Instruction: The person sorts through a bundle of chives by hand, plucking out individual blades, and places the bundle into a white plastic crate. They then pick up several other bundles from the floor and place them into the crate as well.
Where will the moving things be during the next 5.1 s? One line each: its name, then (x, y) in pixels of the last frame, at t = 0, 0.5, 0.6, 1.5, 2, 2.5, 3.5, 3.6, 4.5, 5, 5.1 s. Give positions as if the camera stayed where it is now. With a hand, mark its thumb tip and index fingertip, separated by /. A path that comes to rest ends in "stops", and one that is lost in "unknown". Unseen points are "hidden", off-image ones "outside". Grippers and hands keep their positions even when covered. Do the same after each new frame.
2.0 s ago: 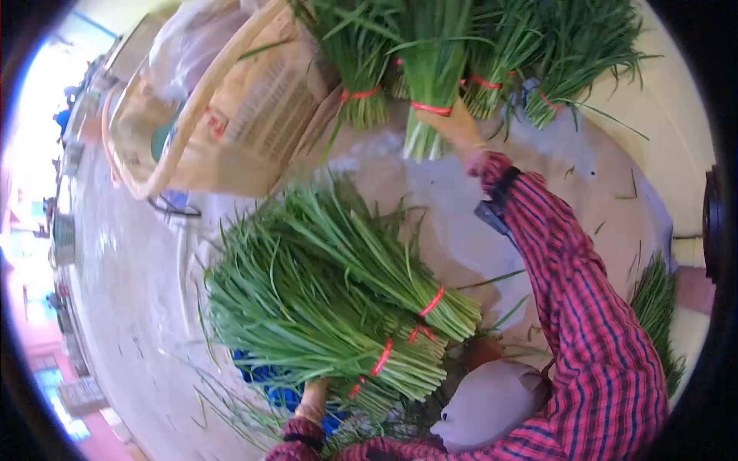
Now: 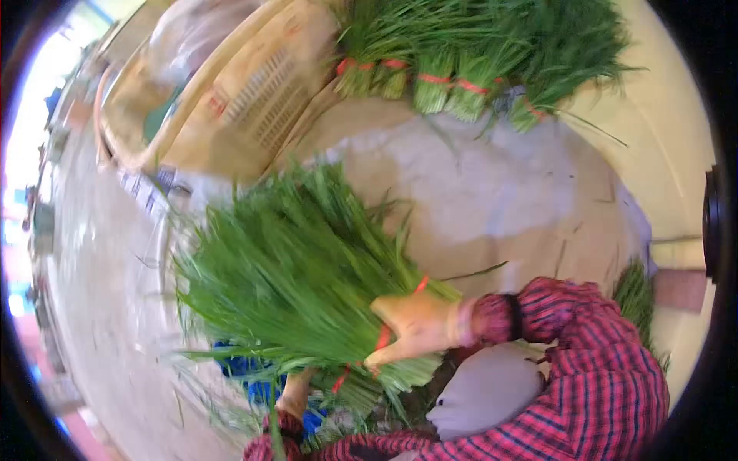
chive bundle with red band: (314, 319) (292, 351) stops
chive bundle with red band: (490, 40) (490, 40) (490, 40) (427, 207) (373, 249) (342, 312) (342, 312) (342, 312) hidden hidden hidden
chive bundle with red band: (563, 67) (563, 67) (563, 67) (563, 67) (563, 67) (563, 67) (376, 224) (373, 260) (383, 254) stops
chive bundle with red band: (444, 32) (444, 32) (444, 32) (444, 32) (444, 32) (444, 32) (444, 32) (444, 32) (445, 41) (477, 134) (481, 176)
right hand: (375, 363)/(384, 319) (464, 125)/(482, 115) (465, 107)/(481, 100) (454, 290)/(460, 259) (404, 294)/(406, 251) (466, 201)/(470, 197) (445, 325)/(434, 290) (414, 339)/(420, 303) (422, 83)/(444, 76) (500, 202)/(480, 202) (520, 248)/(493, 252)

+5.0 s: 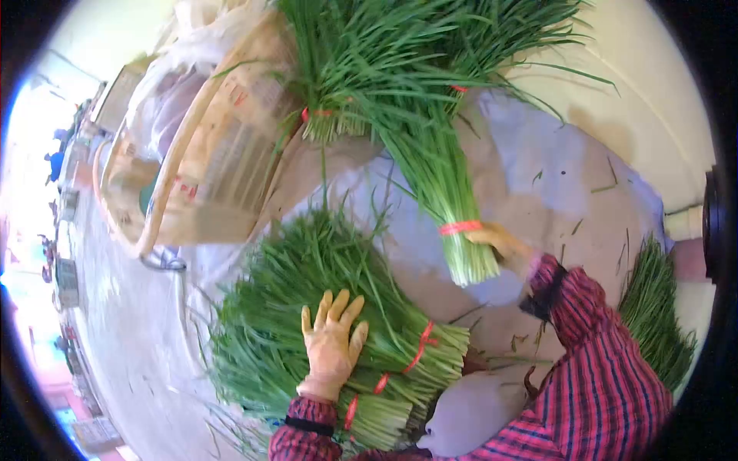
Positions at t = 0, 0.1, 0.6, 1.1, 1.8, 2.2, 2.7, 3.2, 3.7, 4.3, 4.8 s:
chive bundle with red band: (434, 164) (443, 209) (314, 263) (301, 328) stops
chive bundle with red band: (323, 63) (323, 63) (323, 63) (323, 63) (326, 71) (365, 110) (277, 358) (265, 362) stops
chive bundle with red band: (498, 44) (498, 44) (498, 44) (498, 44) (498, 44) (498, 44) (498, 44) (498, 44) (481, 50) (369, 255) (371, 249)
left hand: (365, 326)/(360, 298) (362, 325)/(354, 298) (200, 426)/(176, 396) (331, 341)/(333, 331) (317, 325)/(328, 322) (321, 326)/(328, 324) (222, 434)/(207, 409) (297, 356)/(295, 340) (294, 354)/(295, 339) (300, 369)/(294, 345) (310, 366)/(314, 348)
right hand: (467, 232)/(451, 232) (494, 277)/(471, 281) (416, 398)/(387, 336) (356, 254)/(349, 247) (323, 90)/(315, 88) (363, 162)/(359, 152) (328, 416)/(319, 377) (409, 153)/(422, 139) (450, 90)/(453, 88) (416, 305)/(424, 265) (397, 179)/(407, 163)

